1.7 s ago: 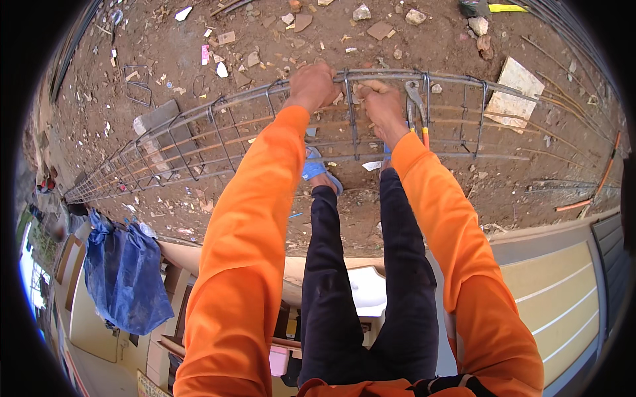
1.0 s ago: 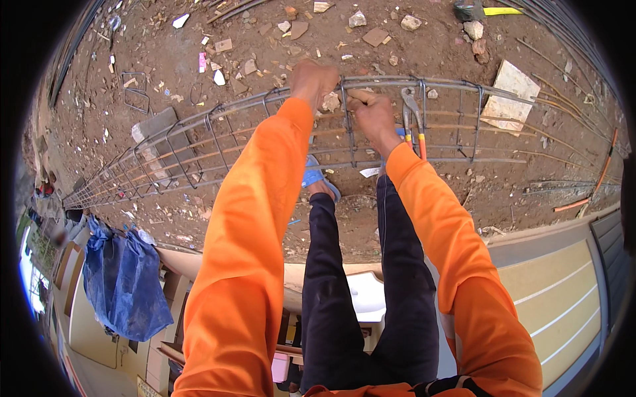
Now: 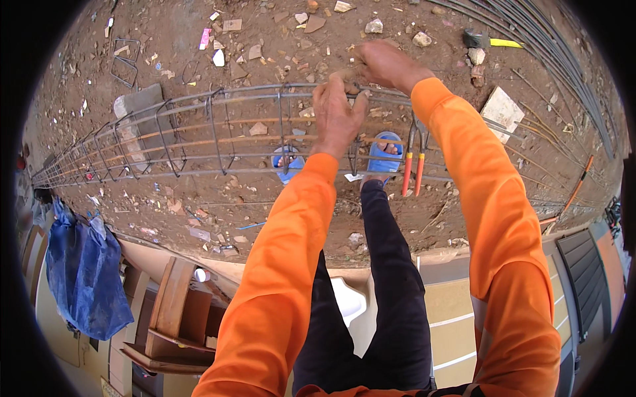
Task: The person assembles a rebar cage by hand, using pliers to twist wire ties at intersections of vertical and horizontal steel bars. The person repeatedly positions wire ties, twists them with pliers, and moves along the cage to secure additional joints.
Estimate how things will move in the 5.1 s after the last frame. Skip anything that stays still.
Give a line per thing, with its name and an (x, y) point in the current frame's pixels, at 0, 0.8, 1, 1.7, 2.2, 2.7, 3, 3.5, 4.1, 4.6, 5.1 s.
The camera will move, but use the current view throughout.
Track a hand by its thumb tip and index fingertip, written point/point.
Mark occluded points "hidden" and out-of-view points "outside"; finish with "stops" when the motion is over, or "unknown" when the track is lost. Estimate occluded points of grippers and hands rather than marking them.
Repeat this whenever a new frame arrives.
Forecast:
pliers with red and yellow handles: (415, 153) (418, 142) (416, 145) (408, 131) (395, 139) (388, 138) (384, 139) (390, 145) (399, 139) stops
thin tie wire: (355, 75) (363, 107) (365, 109) (367, 109) (366, 114) (364, 115) (352, 105) (336, 90) (350, 115) (331, 133) (302, 89)
left hand: (362, 96)/(349, 75) (363, 102)/(353, 92) (364, 106)/(366, 98) (366, 115)/(368, 103) (397, 114)/(384, 140) (393, 115)/(382, 140) (351, 109)/(341, 111) (337, 94)/(332, 93) (348, 115)/(343, 110) (338, 120)/(344, 122) (297, 68)/(285, 73)
right hand: (365, 65)/(365, 61) (402, 171)/(425, 155) (415, 174)/(426, 162) (420, 148)/(417, 149) (396, 165)/(404, 173) (381, 170)/(383, 180) (386, 166)/(382, 158) (419, 192)/(405, 185) (401, 167)/(418, 151) (323, 150)/(322, 138) (311, 101)/(307, 92)

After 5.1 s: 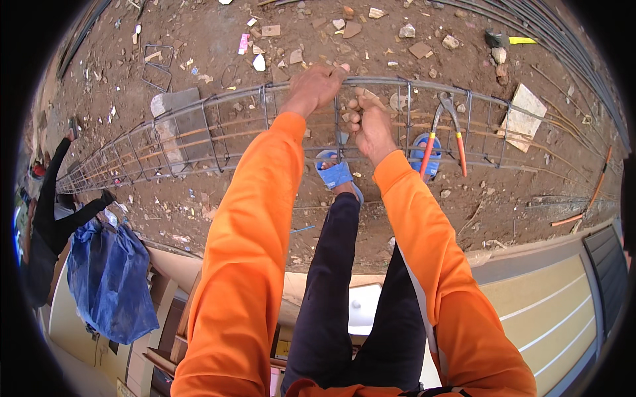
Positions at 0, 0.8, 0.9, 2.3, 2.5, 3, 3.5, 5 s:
thin tie wire: (350, 87) (336, 93) (336, 94) (332, 83) (326, 82) (329, 83) (336, 82) (345, 79)
left hand: (346, 67)/(331, 73) (328, 92)/(327, 90) (325, 100)/(323, 96) (326, 78)/(322, 79) (322, 71)/(317, 72) (329, 78)/(322, 83) (333, 75)/(331, 78) (339, 87)/(327, 79)
right hand: (361, 99)/(355, 91) (343, 95)/(339, 93) (342, 94)/(339, 92) (331, 81)/(335, 83) (325, 84)/(328, 85) (331, 81)/(332, 86) (333, 90)/(343, 102) (356, 77)/(364, 74)

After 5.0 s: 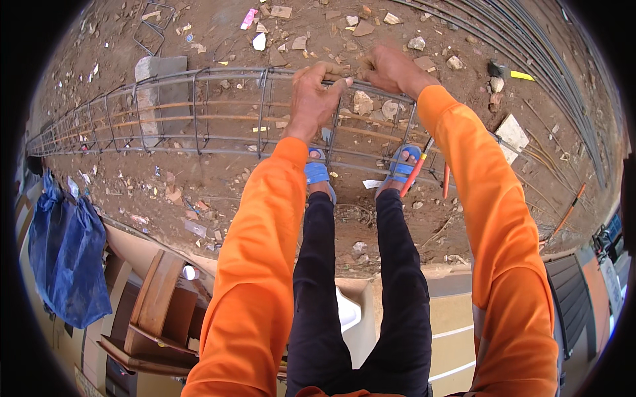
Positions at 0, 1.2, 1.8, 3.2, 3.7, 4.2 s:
pliers with red and yellow handles: (431, 159) (438, 144) (407, 100) (390, 120) (444, 140) (440, 127)
thin tie wire: (354, 75) (353, 97) (358, 92) (358, 101) (321, 62) (365, 89)
left hand: (347, 82)/(336, 71) (352, 99)/(352, 86) (361, 98)/(361, 86) (393, 103)/(379, 130) (324, 67)/(314, 63) (368, 82)/(364, 91)
right hand: (365, 76)/(373, 76) (431, 169)/(428, 164) (421, 119)/(423, 116) (388, 146)/(393, 155) (434, 161)/(442, 151) (425, 151)/(445, 142)

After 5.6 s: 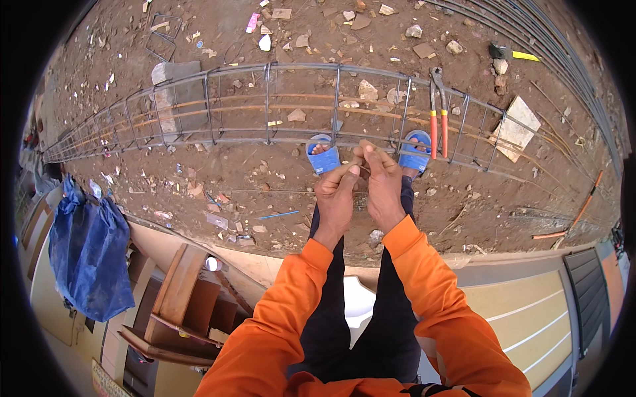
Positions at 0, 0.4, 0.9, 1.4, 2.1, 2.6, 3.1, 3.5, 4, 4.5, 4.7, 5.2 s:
thin tie wire: (360, 164) (355, 168) (350, 125) (346, 109) (338, 108) (335, 107) (336, 111) (338, 123) (335, 104) (348, 107) (348, 110) (351, 112)
left hand: (358, 167)/(362, 159) (349, 172)/(355, 167) (348, 106)/(336, 102) (344, 105)/(341, 105) (330, 104)/(329, 107) (336, 98)/(330, 100) (325, 94)/(326, 97) (331, 130)/(339, 115) (353, 112)/(336, 100) (338, 116)/(334, 109) (332, 110)/(328, 100) (358, 107)/(360, 108)
right hand: (365, 150)/(356, 145) (359, 156)/(355, 149) (354, 137)/(351, 130) (341, 114)/(338, 110) (341, 110)/(340, 111) (340, 112)/(338, 112) (339, 118)/(336, 120) (336, 130)/(336, 129) (344, 106)/(344, 100) (359, 109)/(363, 111) (369, 120)/(376, 114) (442, 148)/(447, 148)

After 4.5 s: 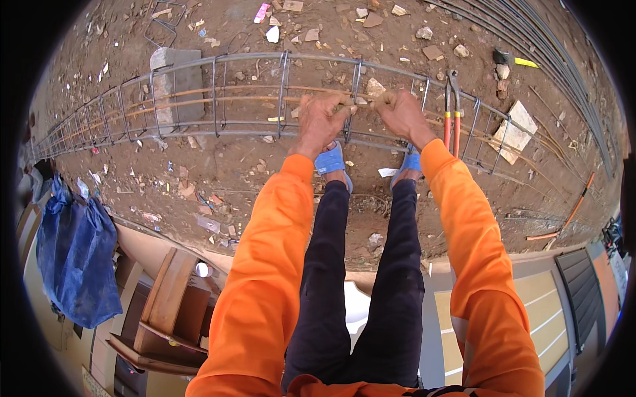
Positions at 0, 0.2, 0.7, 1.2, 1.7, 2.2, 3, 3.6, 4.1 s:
pliers with red and yellow handles: (452, 112) (452, 112) (462, 117) (411, 129) (410, 127) (411, 134) (412, 106) (410, 100) (410, 100)
thin tie wire: (364, 104) (364, 107) (367, 109) (365, 115) (368, 114) (370, 113) (350, 115) (328, 129) (293, 103)
left hand: (354, 113)/(350, 105) (349, 106)/(345, 95) (375, 104)/(376, 106) (372, 119)/(371, 113) (373, 118)/(377, 115) (377, 118)/(380, 116) (352, 126)/(349, 121) (320, 120)/(325, 121) (284, 91)/(281, 92)
right hand: (375, 107)/(378, 109) (386, 119)/(390, 113) (455, 149)/(459, 149) (426, 145)/(425, 136) (426, 141)/(426, 129) (414, 153)/(428, 150) (404, 125)/(413, 128) (331, 138)/(328, 138) (293, 108)/(297, 104)

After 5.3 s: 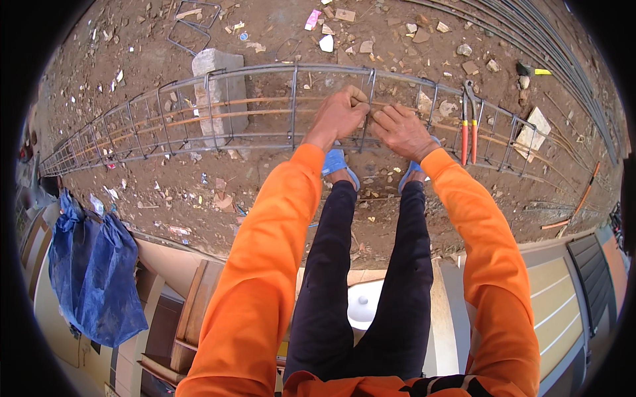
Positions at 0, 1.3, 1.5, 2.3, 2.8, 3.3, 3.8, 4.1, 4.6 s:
thin tie wire: hidden hidden hidden hidden hidden (419, 162) (496, 230) (406, 172) (367, 148)
left hand: (366, 107)/(364, 105) (366, 109)/(364, 107) (366, 111)/(364, 109) (367, 102)/(365, 104) (362, 100)/(356, 102) (337, 163)/(332, 152) (404, 193)/(401, 183) (365, 155)/(363, 144) (368, 136)/(366, 128)
right hand: (383, 131)/(376, 122) (376, 131)/(374, 124) (374, 131)/(375, 126) (372, 113)/(376, 107) (371, 119)/(365, 118) (424, 150)/(420, 152) (530, 264)/(533, 256) (527, 268)/(537, 247) (351, 152)/(352, 141)

